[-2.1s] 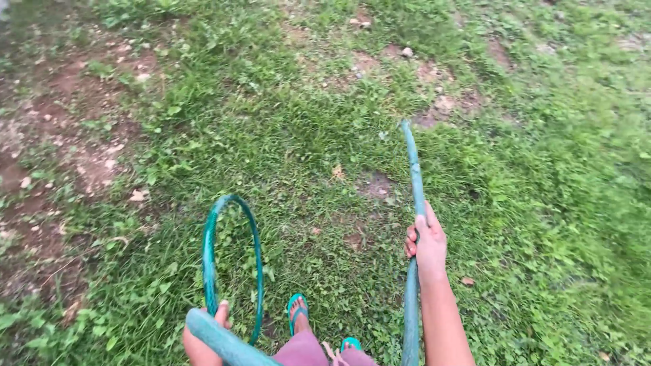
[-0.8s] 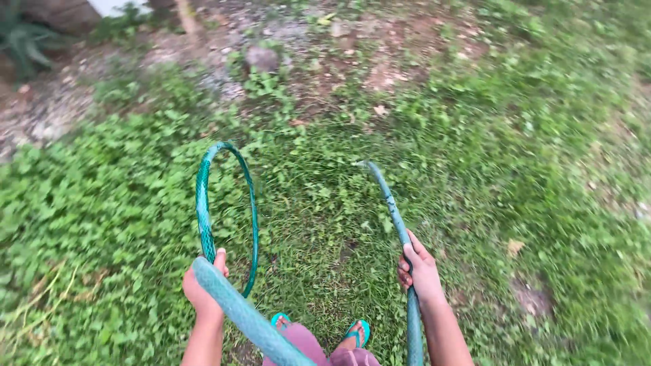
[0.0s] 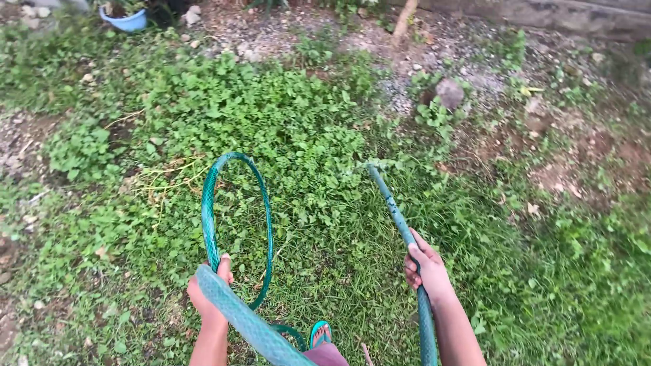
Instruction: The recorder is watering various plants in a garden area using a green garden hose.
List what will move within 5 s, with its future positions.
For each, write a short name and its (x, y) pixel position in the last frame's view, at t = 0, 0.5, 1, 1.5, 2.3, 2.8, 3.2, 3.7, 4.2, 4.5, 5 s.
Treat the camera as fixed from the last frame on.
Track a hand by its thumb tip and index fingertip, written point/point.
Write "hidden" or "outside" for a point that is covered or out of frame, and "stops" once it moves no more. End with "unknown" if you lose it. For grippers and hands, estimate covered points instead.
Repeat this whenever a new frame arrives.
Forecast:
green garden hose: (214, 286) (198, 305) (234, 282) (262, 262) (281, 253) (276, 260) (256, 263) (249, 263) (254, 261) (255, 252) (243, 262)
left hand: (227, 256)/(226, 270) (210, 270)/(211, 285) (228, 285)/(229, 293) (260, 271)/(261, 279) (287, 226)/(286, 242) (283, 235)/(281, 248) (266, 236)/(264, 252) (258, 241)/(256, 258) (256, 242)/(255, 257) (254, 246)/(252, 251) (254, 248)/(253, 263)
right hand: (411, 245)/(409, 228) (387, 198)/(383, 180) (370, 126)/(363, 110) (360, 100)/(352, 88) (372, 151)/(364, 137) (376, 160)/(368, 146) (366, 182)/(359, 168) (377, 193)/(372, 179) (379, 217)/(373, 205) (383, 226)/(380, 215) (361, 220)/(357, 211)

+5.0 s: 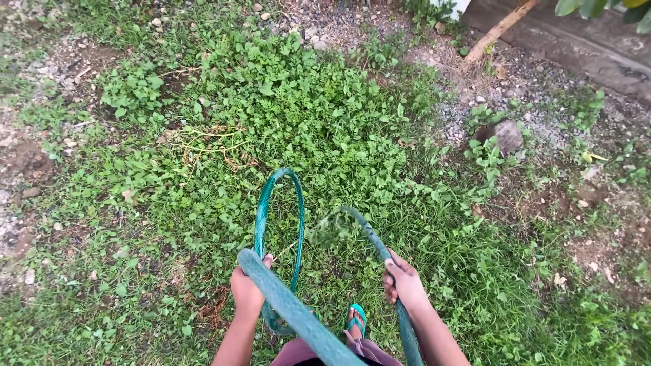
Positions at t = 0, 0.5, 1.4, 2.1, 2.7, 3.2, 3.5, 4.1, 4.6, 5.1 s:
green garden hose: (256, 269) (259, 270) (263, 285) (256, 261) (276, 271) (277, 277) (257, 292) (218, 319) (253, 302) (288, 303)
left hand: (270, 257)/(265, 272) (282, 254)/(273, 268) (293, 266)/(286, 279) (315, 257)/(310, 267) (325, 271)/(318, 283) (315, 269)/(310, 279) (307, 276)/(304, 284) (268, 282)/(268, 292) (274, 280)/(268, 297) (308, 289)/(298, 304)
right hand: (386, 263)/(383, 249) (403, 232)/(401, 213) (391, 205)/(389, 184) (369, 232)/(371, 208) (384, 258)/(386, 231) (376, 259)/(375, 236) (347, 229)/(344, 205) (287, 239)/(279, 216) (374, 247)/(366, 252) (412, 299)/(416, 278)

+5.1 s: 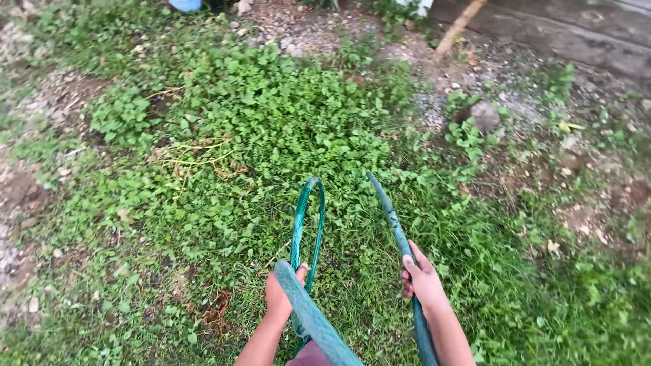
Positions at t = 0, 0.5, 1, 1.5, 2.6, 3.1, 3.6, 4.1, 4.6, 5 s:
green garden hose: (289, 281) (325, 307) (313, 329) (365, 310) (275, 344) (216, 332) (226, 337) (254, 310) (266, 294) (295, 260)
left hand: (307, 266)/(299, 281) (334, 296)/(326, 308) (339, 314)/(329, 326) (375, 323)/(374, 314) (306, 330)/(299, 345) (227, 312)/(224, 327) (240, 324)/(242, 333) (255, 318)/(259, 325) (262, 300)/(265, 309) (294, 273)/(292, 283)
right hand: (405, 261)/(408, 243) (472, 326)/(478, 308) (456, 348)/(450, 340) (387, 302)/(389, 300) (403, 298)/(398, 286) (382, 301)/(375, 284) (366, 300)/(367, 273) (389, 279)/(391, 259) (400, 249)/(398, 232) (366, 229)/(363, 229)

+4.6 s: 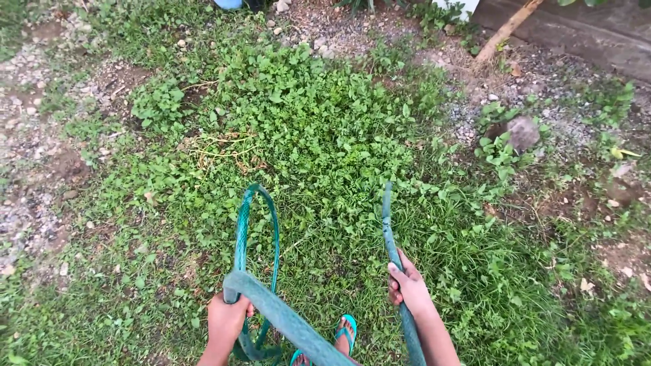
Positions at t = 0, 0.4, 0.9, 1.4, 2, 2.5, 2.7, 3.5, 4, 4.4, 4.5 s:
green garden hose: (249, 287) (281, 258) (331, 227) (293, 282) (267, 273) (226, 278) (215, 271) (227, 268) (206, 288) (235, 219) (229, 224)
left hand: (247, 292)/(249, 301) (278, 270)/(276, 280) (329, 253)/(327, 254) (327, 316)/(334, 311) (273, 273)/(268, 275) (238, 266)/(237, 269) (232, 253)/(232, 256) (231, 275)/(232, 280) (205, 293)/(207, 284) (236, 228)/(236, 219) (237, 221)/(238, 217)
right hand: (392, 264)/(394, 246) (357, 238)/(355, 238) (333, 206)/(329, 207) (355, 183)/(345, 187) (367, 232)/(376, 238) (373, 231)/(372, 216) (337, 246)/(338, 232) (365, 232)/(376, 213) (402, 190)/(410, 174) (383, 156)/(385, 142) (369, 167)/(370, 155)

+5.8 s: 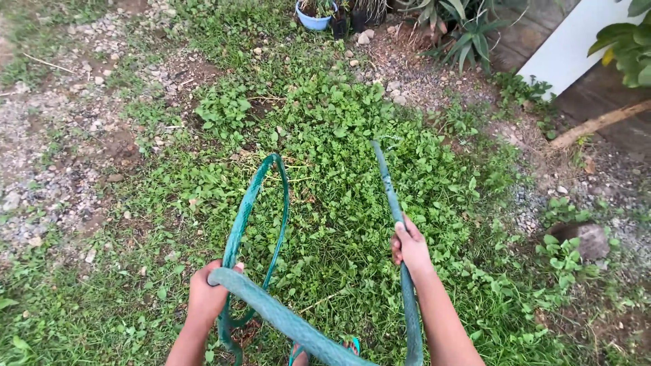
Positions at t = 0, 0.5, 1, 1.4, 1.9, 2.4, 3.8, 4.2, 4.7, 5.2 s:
green garden hose: (233, 282) (224, 275) (236, 287) (251, 290) (271, 318) (291, 363) outside outside outside outside
left hand: (241, 266)/(234, 279) (239, 266)/(232, 276) (259, 272)/(253, 279) (273, 279)/(265, 286) (288, 305)/(280, 310) (309, 353)/(294, 356) outside (209, 359)/outside outside outside
right hand: (397, 226)/(398, 212) (366, 237)/(370, 222) (373, 277)/(381, 257) (398, 313)/(407, 294) outside/(429, 354) outside outside outside outside outside/(280, 363)

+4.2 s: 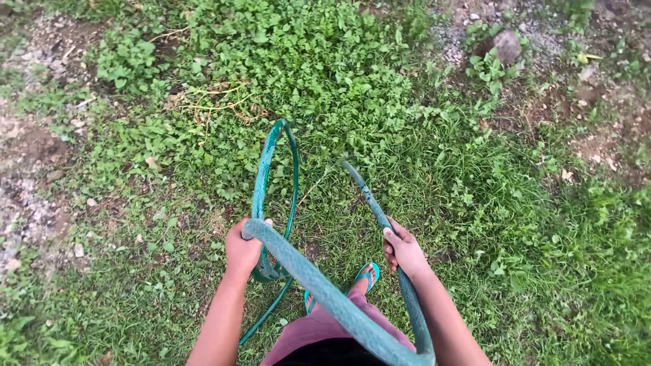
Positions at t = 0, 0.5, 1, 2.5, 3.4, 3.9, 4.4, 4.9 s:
green garden hose: (267, 235) (229, 271) (221, 287) (215, 240) (173, 213) (172, 233) (188, 233) (213, 231)
left hand: (270, 223)/(264, 234) (236, 255)/(234, 265) (224, 262)/(224, 274) (214, 221)/(217, 236) (184, 189)/(189, 203) (182, 207)/(182, 222) (198, 206)/(198, 214) (229, 203)/(226, 212)
right hand: (385, 232)/(384, 216) (346, 222)/(339, 205) (331, 220)/(324, 203) (293, 157)/(282, 147) (245, 137)/(237, 121) (241, 158)/(231, 144) (278, 173)/(273, 158) (334, 194)/(336, 172)

